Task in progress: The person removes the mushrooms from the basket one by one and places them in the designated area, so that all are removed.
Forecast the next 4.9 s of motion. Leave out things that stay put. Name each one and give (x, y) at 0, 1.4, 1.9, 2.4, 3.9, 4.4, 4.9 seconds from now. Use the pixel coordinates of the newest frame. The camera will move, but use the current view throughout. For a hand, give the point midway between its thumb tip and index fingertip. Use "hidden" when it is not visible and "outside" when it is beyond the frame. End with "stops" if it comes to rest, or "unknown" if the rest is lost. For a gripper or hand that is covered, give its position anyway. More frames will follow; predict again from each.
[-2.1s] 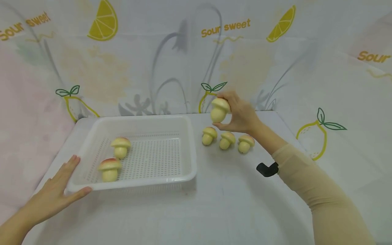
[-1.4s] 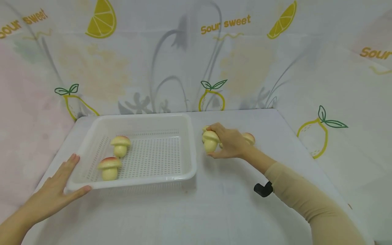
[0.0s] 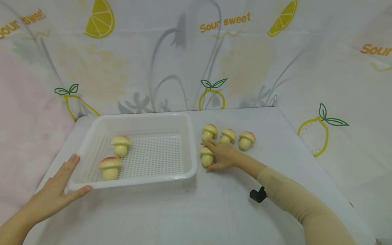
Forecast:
right hand: (201, 158) (203, 134) (199, 134) (186, 129) (106, 121) (105, 148) (103, 165)

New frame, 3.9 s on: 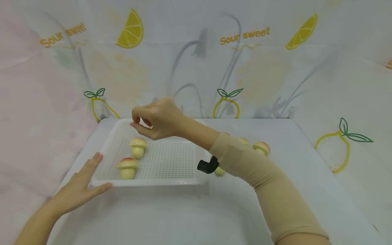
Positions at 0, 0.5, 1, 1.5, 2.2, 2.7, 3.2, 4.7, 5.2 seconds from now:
cream toy mushroom with a red-tinted cap: (127, 168) (127, 168) (127, 168) (126, 171) (130, 171) (139, 170) (126, 149) (145, 118) (155, 116)
right hand: (133, 123) (128, 148) (124, 164) (120, 174) (126, 178) (129, 174) (119, 150) (136, 120) (146, 117)

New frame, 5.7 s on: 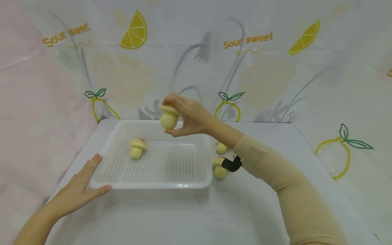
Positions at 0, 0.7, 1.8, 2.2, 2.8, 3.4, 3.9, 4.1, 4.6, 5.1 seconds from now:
cream toy mushroom with a red-tinted cap: (170, 116) (188, 115) (212, 115) (225, 117) (237, 121) (246, 127) (249, 135) (250, 137) (244, 156) (242, 168)
right hand: (162, 117) (180, 115) (204, 115) (217, 117) (229, 121) (238, 127) (241, 135) (241, 137) (237, 157) (234, 170)

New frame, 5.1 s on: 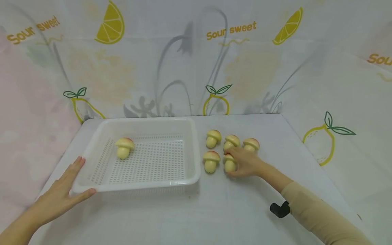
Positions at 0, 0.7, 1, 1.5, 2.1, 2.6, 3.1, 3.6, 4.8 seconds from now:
right hand: (223, 164) (220, 166) (220, 166) (221, 165) (223, 165) (224, 159) (225, 142) (219, 132) (151, 113)

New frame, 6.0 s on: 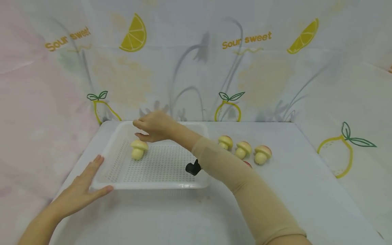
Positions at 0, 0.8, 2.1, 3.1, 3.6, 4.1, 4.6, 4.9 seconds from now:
cream toy mushroom with a red-tinted cap: (138, 150) (138, 150) (136, 149) (137, 136) (140, 121) (145, 117) (154, 112) (163, 110)
right hand: (135, 131) (127, 153) (132, 153) (132, 137) (136, 122) (141, 118) (149, 112) (158, 111)

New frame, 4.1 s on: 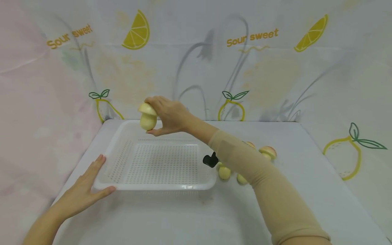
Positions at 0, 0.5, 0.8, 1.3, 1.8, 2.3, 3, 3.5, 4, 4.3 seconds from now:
cream toy mushroom with a red-tinted cap: (148, 116) (157, 111) (166, 109) (183, 107) (208, 108) (234, 114) (259, 129) (269, 141) (272, 161) (272, 168)
right hand: (143, 118) (152, 112) (161, 110) (179, 108) (204, 108) (230, 115) (255, 130) (265, 142) (269, 162) (268, 168)

